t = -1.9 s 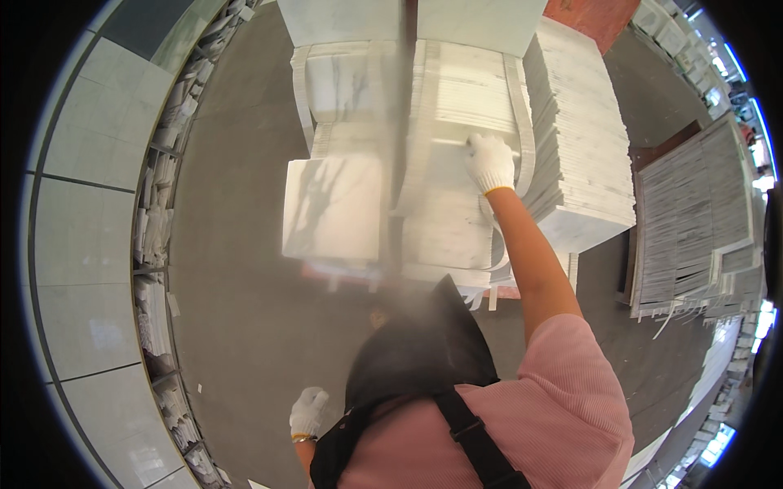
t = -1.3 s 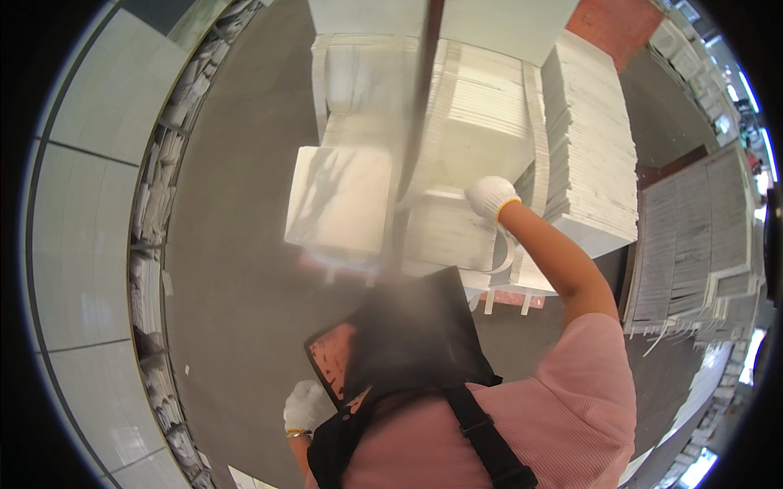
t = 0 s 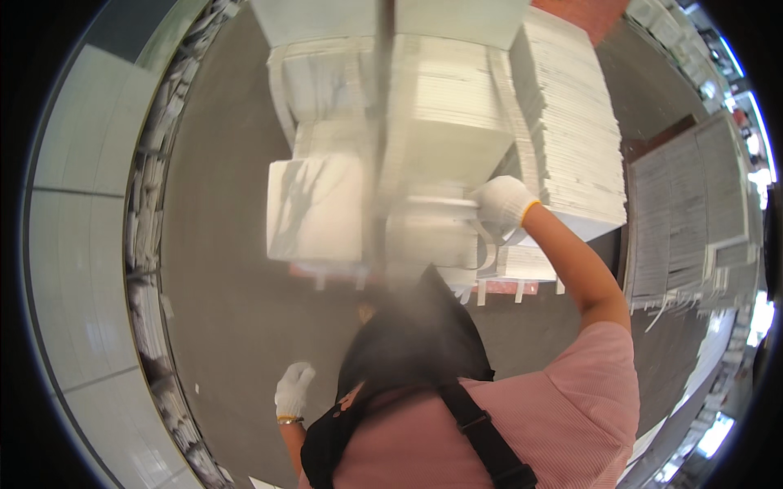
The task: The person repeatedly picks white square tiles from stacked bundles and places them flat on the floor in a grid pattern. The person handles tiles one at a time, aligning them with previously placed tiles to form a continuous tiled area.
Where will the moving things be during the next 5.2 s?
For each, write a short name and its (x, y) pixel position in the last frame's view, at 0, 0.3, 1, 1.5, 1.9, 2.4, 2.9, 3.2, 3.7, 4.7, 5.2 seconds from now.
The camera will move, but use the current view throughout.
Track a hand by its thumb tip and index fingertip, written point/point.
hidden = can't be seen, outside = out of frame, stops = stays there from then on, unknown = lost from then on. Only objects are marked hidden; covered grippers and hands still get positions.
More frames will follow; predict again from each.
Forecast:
plain white square marble tile: (444, 211) (429, 242) (305, 307) (318, 293) (306, 299) (274, 329) (287, 334) (299, 336) (289, 319) (325, 330) (342, 325)
white square tile with gray veins: (589, 230) (589, 230) (589, 230) (589, 230) (589, 230) (589, 230) (589, 230) (589, 230) (589, 230) (589, 230) (565, 232)
left hand: (310, 372)/(306, 368) (311, 361)/(305, 356) (252, 304)/(272, 282) (238, 245)/(251, 232) (235, 237)/(244, 230) (227, 265)/(232, 260) (240, 280)/(241, 274) (249, 275)/(246, 271) (246, 257)/(242, 265) (282, 265)/(275, 275) (305, 258)/(293, 270)
right hand: (486, 210)/(488, 211) (436, 248)/(437, 246) (330, 343)/(328, 318) (388, 333)/(388, 309) (397, 340)/(391, 304) (336, 377)/(335, 350) (354, 372)/(355, 345) (385, 344)/(377, 330) (442, 339)/(439, 327) (577, 232)/(579, 212) (580, 227)/(578, 212)

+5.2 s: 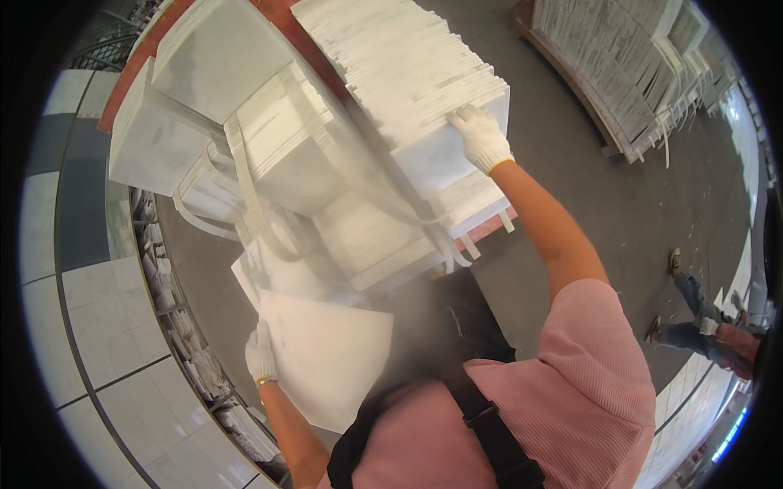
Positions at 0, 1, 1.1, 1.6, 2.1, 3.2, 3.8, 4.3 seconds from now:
plain white square marble tile: (325, 355) (333, 351) (335, 349) (333, 345) (333, 351) (334, 310) (393, 329) (439, 352)
white square tile with gray veins: (450, 149) (484, 193) (488, 198) (483, 192) (477, 174) (527, 361) (492, 410) (478, 423)
left hand: (260, 323)/(268, 334) (265, 322)/(274, 332) (266, 319)/(274, 329) (264, 312)/(273, 325) (260, 325)/(269, 337) (305, 254)/(301, 248) (398, 273)/(381, 254) (468, 307)/(449, 280)
right hand: (468, 131)/(453, 120) (509, 198)/(508, 194) (514, 208)/(512, 205) (504, 187)/(501, 185) (495, 171)/(493, 170) (536, 386)/(541, 376) (492, 421)/(497, 420) (478, 428)/(481, 428)

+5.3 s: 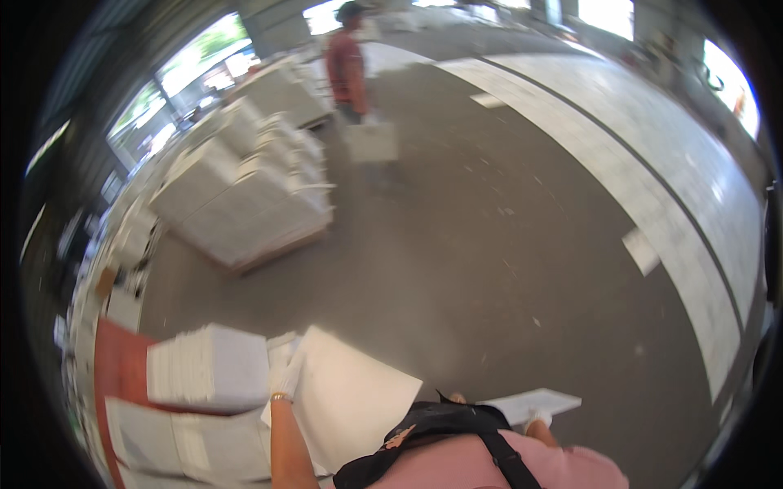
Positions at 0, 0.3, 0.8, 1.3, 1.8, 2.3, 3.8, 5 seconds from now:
plain white square marble tile: (345, 394) (345, 387) (369, 355) (423, 356) (529, 348) (623, 318) (718, 322) (711, 330)
white square tile with gray veins: (530, 406) (532, 420) (507, 468) outside outside (592, 464) (716, 405) (730, 357)
left hand: (299, 353)/(292, 358) (313, 337)/(310, 343) (365, 299)/(354, 310) (445, 298)/(430, 300) (565, 298)/(546, 293) (651, 282)/(636, 279) (731, 305)/(723, 302) (709, 312)/(704, 309)
right hand: (534, 406)/(533, 405) (530, 423)/(526, 425) (504, 468)/(505, 471) outside outside (545, 484)/(539, 487) (675, 456)/(669, 460) (706, 387)/(702, 391)

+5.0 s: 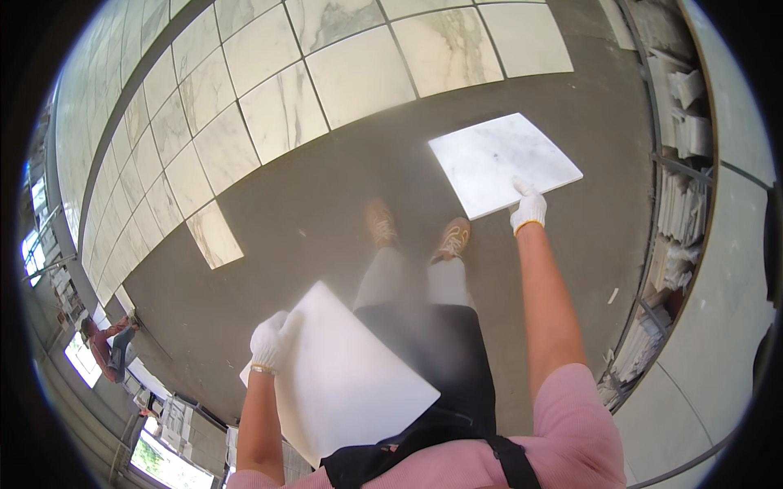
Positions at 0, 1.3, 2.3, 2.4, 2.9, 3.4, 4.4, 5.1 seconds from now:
plain white square marble tile: (340, 377) (351, 372) (346, 374) (346, 373) (345, 379) (325, 378) (362, 290) (324, 291)
white square tile with gray veins: (503, 163) (481, 128) (476, 141) (477, 135) stops
left hand: (295, 315)/(288, 328) (302, 315)/(295, 333) (298, 320)/(291, 336) (299, 320)/(291, 336) (304, 318)/(300, 330) (272, 303)/(273, 298) (299, 329)/(313, 326) (271, 310)/(287, 307)
right hand: (518, 181)/(516, 180) (496, 154)/(499, 150) (488, 181)/(486, 186) (487, 186)/(487, 188) (393, 320)/(392, 326) (382, 397)/(370, 372) (450, 294)/(442, 266) (379, 311)/(379, 297)

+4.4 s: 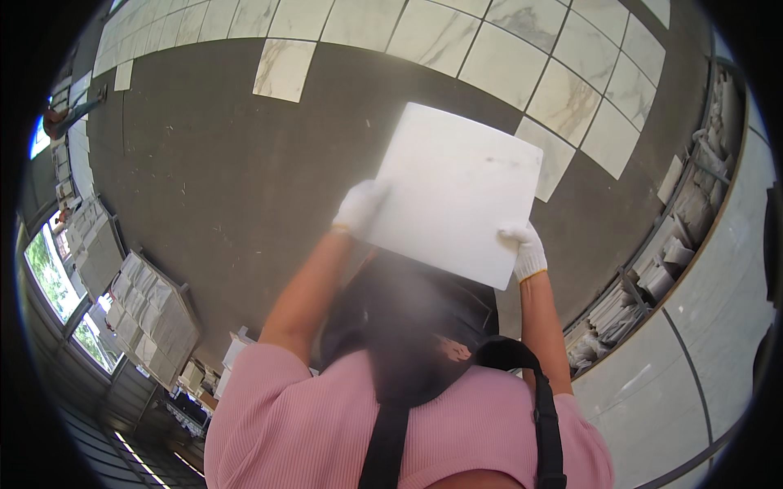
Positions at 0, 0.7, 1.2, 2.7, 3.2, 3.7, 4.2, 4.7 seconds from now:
plain white square marble tile: (453, 192) (409, 170) (371, 131) (405, 100) stops
left hand: (387, 185)/(387, 190) (349, 156)/(354, 164) (343, 147)/(354, 155) (367, 104)/(364, 112) (369, 109)/(364, 115) stops
right hand: (503, 232)/(501, 215) (454, 212)/(449, 204) (383, 152)/(384, 150) (445, 125)/(445, 130) stops

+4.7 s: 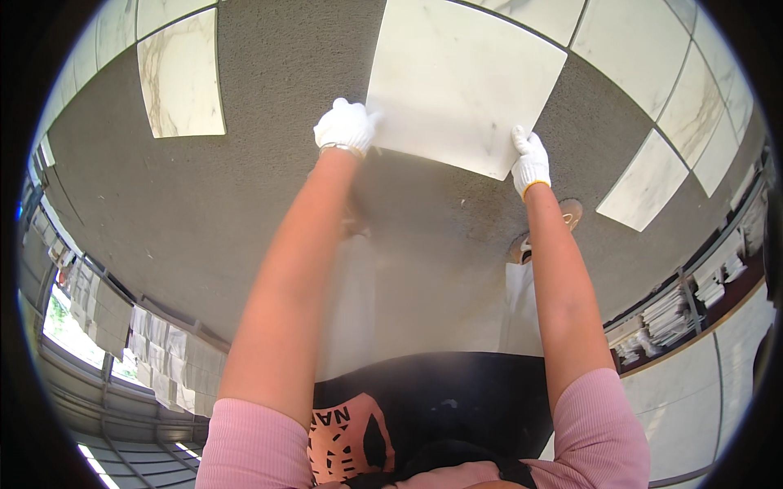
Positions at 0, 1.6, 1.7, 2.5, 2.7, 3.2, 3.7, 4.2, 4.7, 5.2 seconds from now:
left hand: (381, 114)/(356, 115) (376, 113)/(362, 113) (376, 114)/(362, 113) (321, 273)/(299, 255) (315, 359)/(304, 346) (305, 429)/(308, 414) (486, 428)/(486, 424) (455, 438)/(457, 430) (408, 447)/(409, 436) (408, 433)/(412, 424)
right hand: (517, 127)/(512, 127) (510, 134)/(525, 134) (511, 134)/(525, 134) (492, 261)/(493, 242) (522, 274)/(519, 265) (601, 344)/(597, 311) (688, 286)/(702, 281) (403, 381)/(412, 373) (362, 412)/(361, 396) (228, 366)/(225, 355)

